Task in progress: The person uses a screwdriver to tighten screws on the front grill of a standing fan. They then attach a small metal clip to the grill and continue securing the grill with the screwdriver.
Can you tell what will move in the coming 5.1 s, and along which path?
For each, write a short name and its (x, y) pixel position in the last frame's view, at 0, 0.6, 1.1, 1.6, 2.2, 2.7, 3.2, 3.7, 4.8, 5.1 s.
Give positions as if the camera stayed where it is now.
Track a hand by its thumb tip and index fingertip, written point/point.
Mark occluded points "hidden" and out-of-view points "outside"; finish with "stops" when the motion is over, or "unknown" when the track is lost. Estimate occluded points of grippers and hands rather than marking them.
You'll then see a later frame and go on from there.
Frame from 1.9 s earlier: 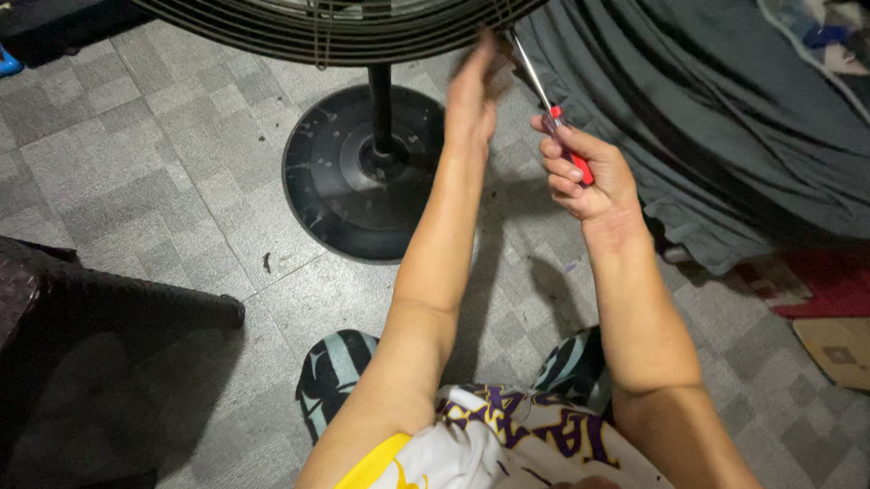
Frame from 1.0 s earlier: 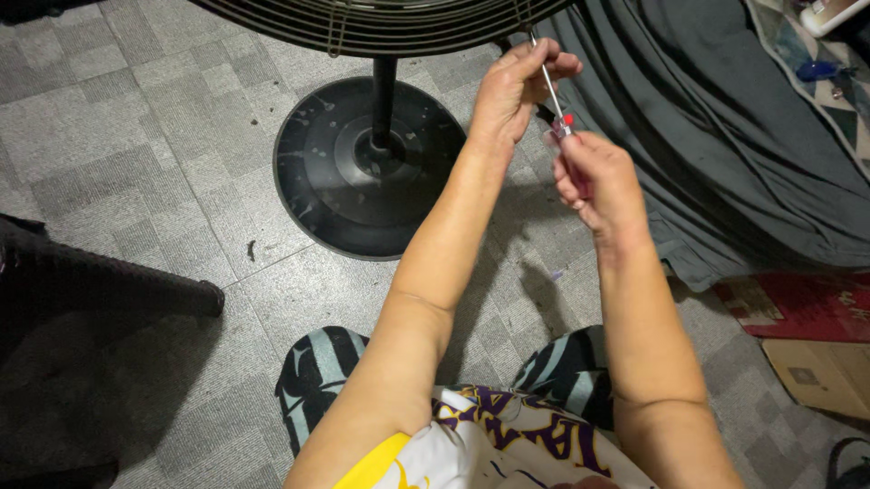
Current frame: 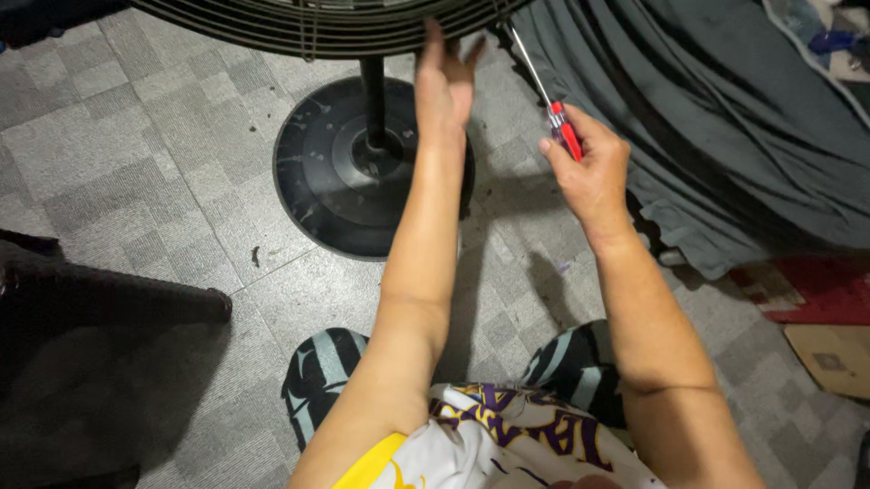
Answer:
red-handled screwdriver: (555, 109) (560, 106) (556, 98) (559, 96) (554, 104) (568, 92) (576, 94) (558, 99) (538, 106) (544, 112)
left hand: (434, 34)/(441, 9) (525, 46)/(546, 41) (529, 40)/(546, 41) (531, 40)/(545, 40) (527, 37)/(541, 36) (516, 33)/(529, 32) (435, 20)/outside (426, 27)/outside (431, 30)/outside (434, 30)/outside
right hand: (545, 143)/(564, 109) (581, 112)/(547, 115) (552, 125)/(559, 101) (555, 127)/(573, 97) (550, 129)/(563, 102) (559, 122)/(581, 86) (563, 125)/(580, 92) (556, 119)/(556, 102) (527, 118)/(545, 121) (555, 102)/(531, 126)

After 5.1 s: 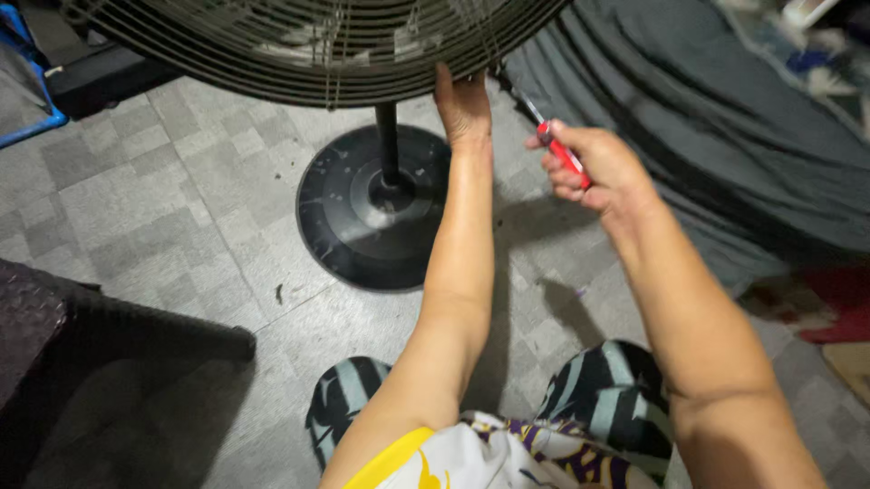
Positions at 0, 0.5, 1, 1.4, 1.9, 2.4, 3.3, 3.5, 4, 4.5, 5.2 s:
red-handled screwdriver: (545, 133) (543, 129) (547, 131) (554, 127) (552, 131) (553, 119) (535, 128) (530, 134) (529, 142) (533, 137) (522, 126)
left hand: (441, 73)/(441, 46) (439, 73)/(441, 45) (436, 77)/(439, 46) (439, 72)/(443, 41) (492, 56)/(481, 36) (457, 77)/(458, 53) (431, 56)/(447, 32) (428, 54)/(443, 30) (425, 57)/(439, 34) (429, 56)/(437, 28) (426, 53)/(436, 26)
right hand: (555, 123)/(534, 147) (533, 155)/(545, 129) (545, 140)/(536, 136) (556, 131)/(546, 137) (552, 135)/(544, 145) (546, 140)/(561, 110) (524, 144)/(541, 140) (515, 148)/(525, 150) (522, 140)/(510, 149) (525, 157)/(531, 133) (516, 131)/(522, 126)

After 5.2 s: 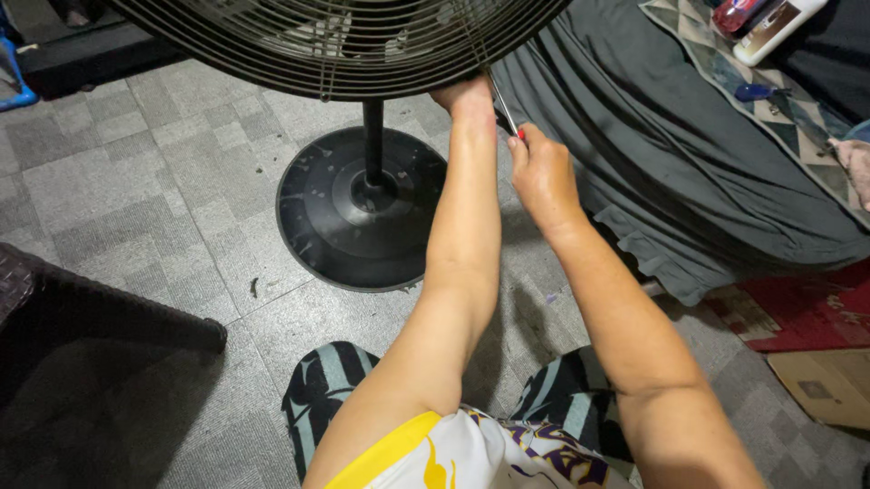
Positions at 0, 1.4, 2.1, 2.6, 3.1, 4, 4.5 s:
red-handled screwdriver: (518, 133) (537, 154) (637, 138) (668, 131) (829, 114) (861, 117) (861, 117)
left hand: (424, 59)/(436, 35) (438, 70)/(460, 57) (612, 146)/(612, 133) (639, 157)/(630, 130) (771, 131)/(792, 103) (649, 119)/(645, 106) (120, 15)/(134, 1)
right hand: (512, 138)/(518, 133) (532, 148)/(520, 146) (610, 160)/(613, 150) (653, 150)/(650, 134) outside (794, 109)/(810, 96) outside

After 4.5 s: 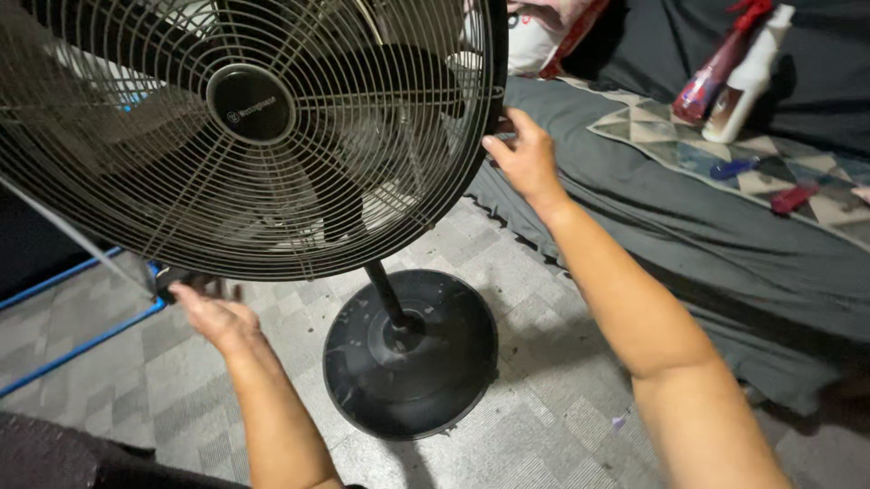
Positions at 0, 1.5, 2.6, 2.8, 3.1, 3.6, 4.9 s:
left hand: (172, 290)/(188, 273) (171, 246)/(178, 220) (188, 220)/(206, 219) (180, 226)/(187, 217) (177, 222)/(191, 215) (175, 217)/(198, 214) (164, 229)/(192, 207)
right hand: (487, 139)/(495, 109) (489, 134)/(488, 100) (503, 119)/(498, 116) (512, 158)/(521, 136) (379, 239)/(397, 249) (355, 235)/(353, 226) (358, 238)/(360, 228)

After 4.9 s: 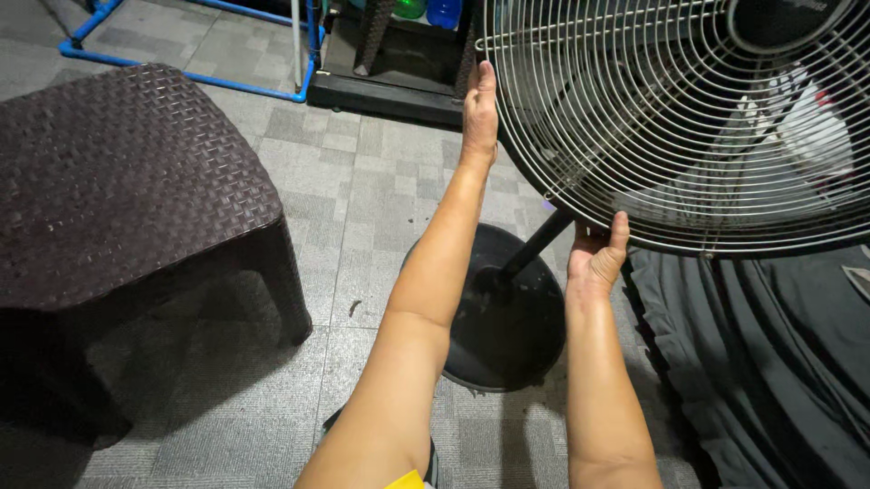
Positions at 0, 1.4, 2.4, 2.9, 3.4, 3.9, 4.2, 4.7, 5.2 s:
left hand: (483, 65)/(501, 61) (497, 89)/(491, 64) (488, 81)/(496, 67) (482, 86)/(486, 66) (463, 189)/(466, 194) (766, 319)/(779, 328) outside outside outside
right hand: (621, 217)/(618, 206) (512, 100)/(506, 53) (517, 100)/(516, 58) (544, 199)/(538, 139) (601, 278)/(621, 228) (777, 375)/(823, 342) outside outside outside

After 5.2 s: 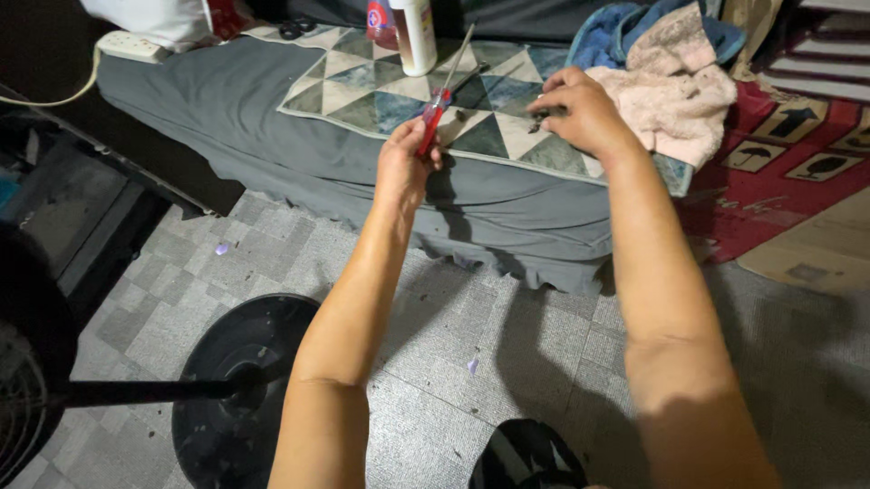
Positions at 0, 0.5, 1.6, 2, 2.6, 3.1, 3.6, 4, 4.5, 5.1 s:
red-handled screwdriver: (440, 102) (463, 120) (444, 205) (444, 205) (444, 205) (444, 205) (444, 205) (444, 205) hidden hidden
small metal clip: (542, 114) (538, 95) (306, 395) outside outside outside outside outside outside outside
left hand: (419, 121)/(431, 117) (441, 129)/(439, 124) (301, 419)/(268, 414) outside outside outside outside outside outside outside
right hand: (545, 129)/(534, 110) (542, 102)/(542, 92) (328, 377)/(326, 365) (244, 488)/(234, 479) outside outside outside/(266, 484) outside/(261, 481) outside outside

